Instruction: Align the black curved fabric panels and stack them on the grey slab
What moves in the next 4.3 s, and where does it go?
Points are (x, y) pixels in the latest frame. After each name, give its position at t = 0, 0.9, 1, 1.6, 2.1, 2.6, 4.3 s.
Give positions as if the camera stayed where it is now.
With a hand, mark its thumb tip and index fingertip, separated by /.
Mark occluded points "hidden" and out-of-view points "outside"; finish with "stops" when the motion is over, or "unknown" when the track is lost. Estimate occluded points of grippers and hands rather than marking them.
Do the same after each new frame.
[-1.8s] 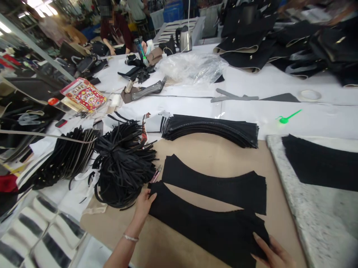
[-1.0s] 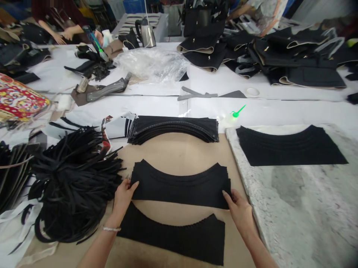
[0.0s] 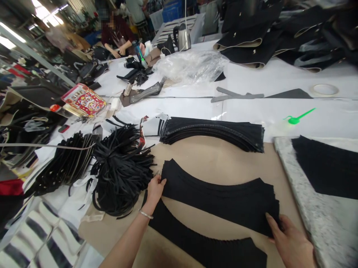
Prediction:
black curved fabric panel: (204, 251) (204, 251) (204, 251) (206, 257) outside outside hidden
left hand: (166, 179)/(161, 183) (182, 189)/(179, 181) (182, 189)/(179, 182) (162, 215)/(161, 206) (142, 219)/(141, 212) (136, 229)/(134, 230) outside
right hand: (268, 217)/(272, 221) (277, 218)/(278, 219) (277, 218)/(282, 216) (257, 267)/(255, 251) (206, 256)/(204, 245) (154, 236)/(152, 233) outside

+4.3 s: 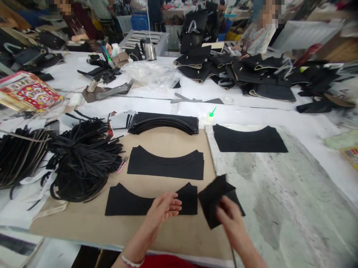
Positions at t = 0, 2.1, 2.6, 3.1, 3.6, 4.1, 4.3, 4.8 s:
black curved fabric panel: (219, 199) (165, 170) (170, 171) (170, 171) (164, 170) stops
left hand: (169, 194)/(175, 197) (131, 166)/(128, 168) (131, 165)/(129, 169) (131, 165)/(131, 168) (133, 163)/(128, 159) (160, 176)/(165, 170) (165, 178)/(171, 172) (167, 179)/(171, 173)
right hand: (214, 206)/(212, 206) (198, 166)/(202, 164) (198, 166)/(204, 164) (197, 166)/(203, 163) (200, 167)/(204, 162) (201, 168)/(204, 163) (201, 169)/(204, 162) (193, 193)/(188, 186)

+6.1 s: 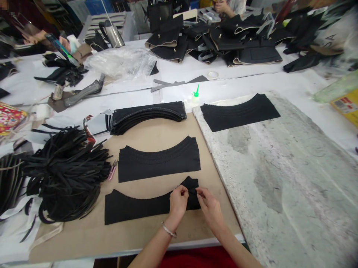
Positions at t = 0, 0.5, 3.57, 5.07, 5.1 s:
black curved fabric panel: (152, 207) (152, 207) (166, 196) (160, 174) (160, 174)
left hand: (185, 192)/(189, 195) (179, 191)/(182, 193) (120, 192)/(119, 194) (122, 173)/(115, 180) (122, 173)/(116, 180)
right hand: (201, 196)/(196, 191) (201, 197)/(199, 193) (204, 181)/(206, 181) (192, 165)/(197, 169) (192, 165)/(196, 169)

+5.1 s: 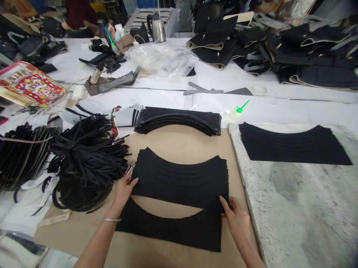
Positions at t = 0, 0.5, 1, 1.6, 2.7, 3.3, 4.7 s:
stack of black curved fabric panels: (181, 175) (181, 175) (181, 175) (181, 175) (179, 182) (183, 184) (189, 180)
left hand: (138, 179)/(130, 185) (135, 177)/(131, 182) (136, 176)/(133, 180) (137, 175)/(134, 179) unknown
right hand: (222, 197)/(224, 201) (220, 193)/(224, 197) (220, 191)/(223, 196) (224, 193)/(225, 197) (223, 172)/(228, 164) (222, 172)/(230, 167) (231, 172)/(231, 169)

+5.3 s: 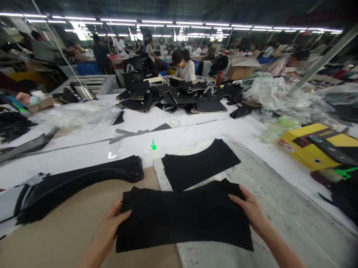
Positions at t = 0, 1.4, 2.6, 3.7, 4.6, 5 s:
stack of black curved fabric panels: (183, 217) (211, 189) (217, 185) (212, 182) stops
left hand: (134, 208)/(132, 196) (182, 187)/(176, 183) (185, 192)/(178, 186) (192, 202)/(197, 194) (194, 202)/(199, 193) (196, 201)/(200, 193)
right hand: (228, 194)/(227, 188) (237, 158)/(233, 152) (240, 160)/(239, 152) (245, 161)/(241, 159) (240, 165)/(240, 161) (239, 164)/(240, 165)

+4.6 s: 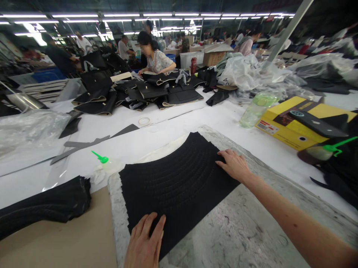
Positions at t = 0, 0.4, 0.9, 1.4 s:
left hand: (157, 232)/(164, 216) (156, 232)/(163, 216) (160, 233)/(174, 218) (163, 235)/(173, 218)

